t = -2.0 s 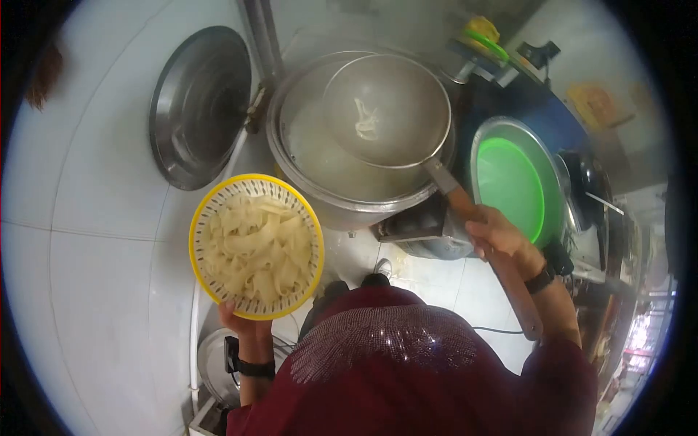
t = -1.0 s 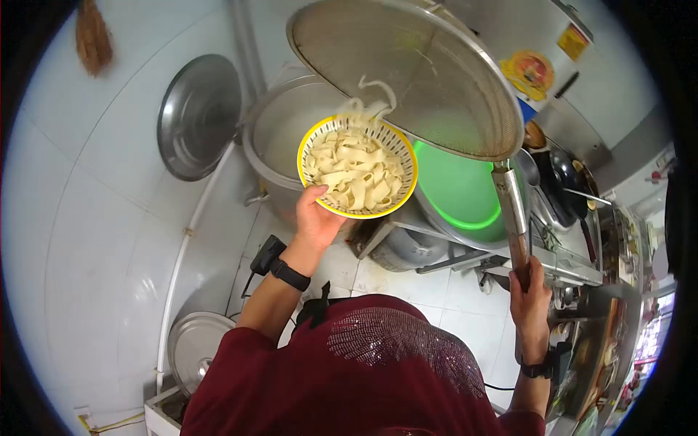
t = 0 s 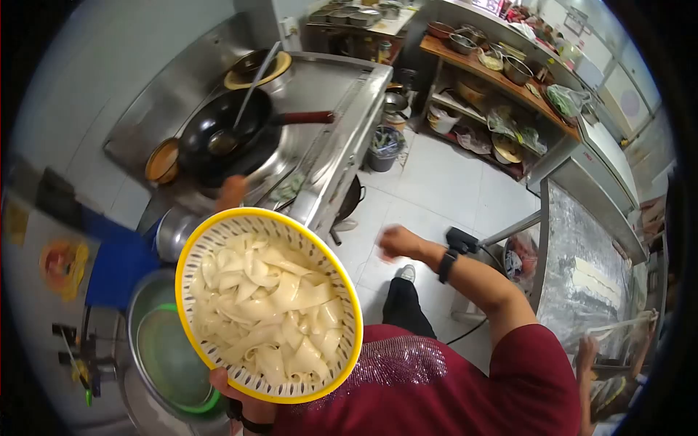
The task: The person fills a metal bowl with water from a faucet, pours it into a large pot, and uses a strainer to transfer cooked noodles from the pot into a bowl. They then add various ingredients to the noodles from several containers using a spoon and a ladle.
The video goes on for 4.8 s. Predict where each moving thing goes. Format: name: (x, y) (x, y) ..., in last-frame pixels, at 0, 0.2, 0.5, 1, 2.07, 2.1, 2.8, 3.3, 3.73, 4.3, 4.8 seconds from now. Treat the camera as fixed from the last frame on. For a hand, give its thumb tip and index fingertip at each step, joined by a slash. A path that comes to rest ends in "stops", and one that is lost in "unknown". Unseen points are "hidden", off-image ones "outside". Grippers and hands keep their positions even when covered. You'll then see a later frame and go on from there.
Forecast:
yellow-rimmed patterned noodle bowl: (269, 305) (363, 189) (418, 87) (411, 33) (385, 26) (384, 26) (383, 24) (386, 25) (386, 26) stops
long thin metal seasoning spoon: hidden hidden hidden (382, 7) (387, 7) (387, 7) (394, 4) (395, 9) (395, 12) (395, 18) (392, 12)
left hand: (218, 372)/(223, 320) (321, 236)/(318, 200) (403, 92)/(394, 90) (404, 34)/(398, 37) (391, 24)/(379, 30) stops
right hand: (388, 250)/(388, 248) (468, 246)/(463, 244) (448, 136)/(443, 136) (420, 26)/(418, 27) (389, 14)/(386, 16) (390, 14)/(387, 16) (399, 8)/(395, 11) (399, 11)/(397, 14) (401, 11)/(399, 13) (400, 14)/(399, 16) (404, 9)/(402, 10)

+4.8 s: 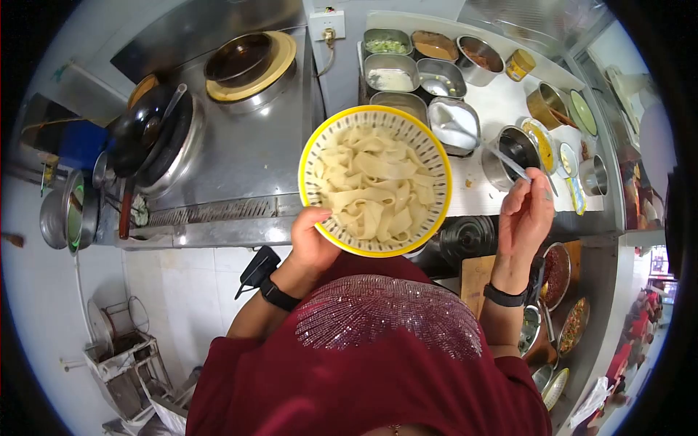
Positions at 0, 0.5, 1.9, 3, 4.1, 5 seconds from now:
yellow-rimmed patterned noodle bowl: (375, 181) (337, 184) (327, 156) (335, 159) (442, 194) (447, 193)
long thin metal seasoning spoon: (485, 145) (472, 156) (433, 94) (482, 142) (451, 142) (451, 142)
left hand: (324, 211)/(344, 182) (288, 220)/(305, 185) (285, 188)/(301, 157) (289, 190)/(309, 158) (399, 207)/(414, 180) (401, 207)/(413, 182)
right hand: (537, 179)/(526, 172) (482, 203)/(481, 189) (453, 101)/(444, 99) (493, 167)/(487, 157) (562, 212)/(555, 203) (567, 207)/(556, 200)

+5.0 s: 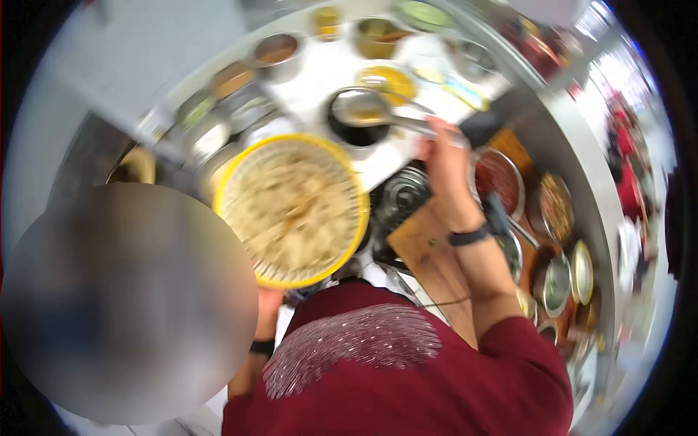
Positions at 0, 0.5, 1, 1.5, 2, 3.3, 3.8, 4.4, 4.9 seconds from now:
yellow-rimmed patterned noodle bowl: (291, 211) (343, 262) (412, 249) (432, 229) (449, 211) (483, 206) (437, 242) (436, 277) (437, 275)
small steel sauce ladle: (398, 120) (379, 132) stops
metal chili sauce ladle: (518, 229) (518, 229) (508, 206) (504, 198) (496, 202) (540, 218) (505, 222) stops
left hand: (248, 259)/(259, 223) (281, 293)/(299, 254) (371, 276)/(380, 242) unknown
right hand: (436, 121)/(422, 123) (491, 207)/(498, 195) (518, 220)/(520, 212) (516, 219)/(517, 205) (507, 217)/(506, 211) (550, 262)/(557, 245) (526, 246)/(524, 246) (500, 295)/(499, 291) (498, 301)/(497, 299)

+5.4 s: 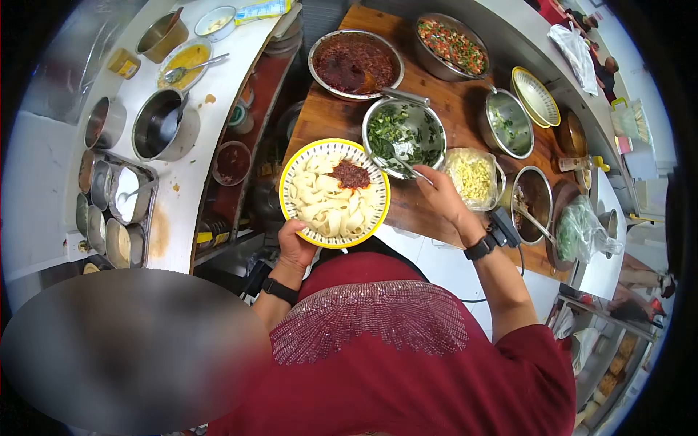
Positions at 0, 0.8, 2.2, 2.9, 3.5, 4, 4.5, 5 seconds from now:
yellow-rimmed patterned noodle bowl: (333, 193) (335, 191) (452, 180) (361, 209) (335, 170) (345, 178) stops
metal spoon for dark greens: (404, 165) (424, 163) stops
steel mixing bowl: (507, 124) (507, 124) (507, 124) (507, 124) (516, 123) (524, 146) (419, 206) (353, 196)
chopped fresh green herbs: (503, 129) (503, 129) (503, 129) (503, 129) (500, 128) (496, 150) (383, 212) (347, 195)
right hand: (421, 180)/(414, 169) (439, 180)/(435, 178) (512, 187)/(510, 166) (498, 122)/(496, 112) (529, 139)/(525, 138) (544, 159)/(536, 147) (377, 185)/(370, 164) (348, 188)/(348, 154)

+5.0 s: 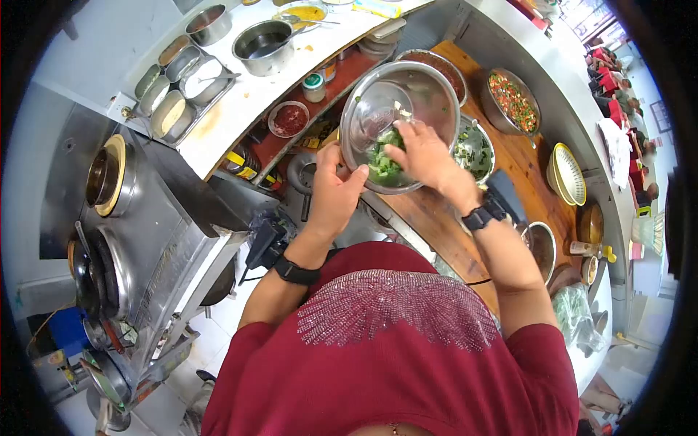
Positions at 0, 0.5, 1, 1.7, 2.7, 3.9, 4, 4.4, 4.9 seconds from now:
steel mixing bowl: (400, 126) (381, 105) (382, 101) (380, 102) (355, 79) (607, 247) (610, 256) (580, 355) (487, 396)
chopped fresh green herbs: (385, 159) (357, 132) hidden hidden (389, 160) stops
left hand: (364, 169)/(357, 150) (348, 146)/(341, 127) (353, 137)/(348, 123) (353, 136)/(347, 123) (332, 121)/(324, 111) (351, 195)/(349, 186) (352, 204)/(351, 195) (380, 225)/(381, 216) (395, 250)/(400, 240)
right hand: (390, 147)/(401, 124) (345, 138)/(348, 129) (353, 135)/(351, 132) (356, 140)/(355, 137) (435, 113)/(424, 113) (578, 276)/(577, 281) (577, 286)/(576, 291) (527, 380)/(524, 384) (450, 392)/(447, 394)

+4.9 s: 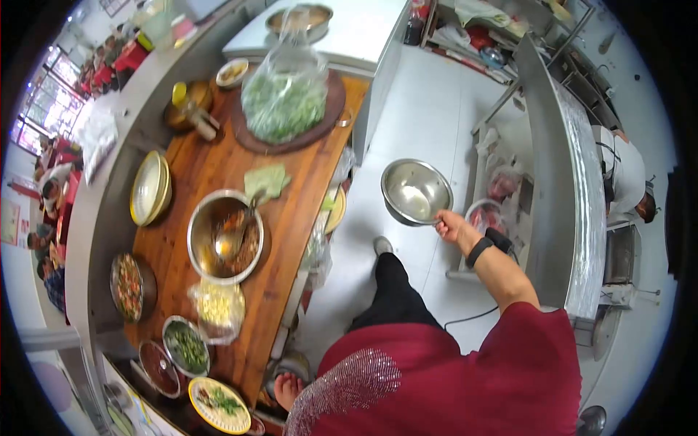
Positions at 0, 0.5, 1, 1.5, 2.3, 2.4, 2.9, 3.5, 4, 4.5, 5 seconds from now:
yellow-rimmed patterned noodle bowl: (219, 405) (219, 405) (219, 405) (219, 405) (223, 403) (225, 404) (206, 413) (163, 391) (145, 373) (162, 387) (195, 370)
steel mixing bowl: (417, 192) (428, 12) outside (86, 377) stops
chopped fresh green herbs: (227, 403) (227, 403) (227, 403) (227, 403) (227, 402) (227, 402) (210, 413) (163, 390) (148, 374) (168, 391) (204, 377)
long metal serving spoon: (136, 294) (136, 294) (136, 294) (136, 294) (135, 307) (130, 299) (129, 298) (117, 305) (107, 362) (118, 318) (123, 320)
left hand: (287, 380)/(278, 375) (338, 270)/(334, 266) (356, 308)/(350, 306) (282, 404)/(283, 400) (250, 419)/(237, 413) (253, 421)/(241, 415) (237, 433)/(222, 422) (185, 416)/(175, 402) (164, 401)/(150, 385) (189, 422)/(173, 402) (218, 411)/(204, 386)
right hand: (433, 213)/(437, 217) (443, 70)/(443, 74) (374, 20)/(372, 27) (235, 164)/(241, 168) (135, 295)/(139, 294) (132, 287)/(136, 285) (131, 287)/(136, 283) (123, 281)/(126, 285) (120, 323)/(111, 331) (117, 292)/(122, 293) (244, 220)/(245, 208)

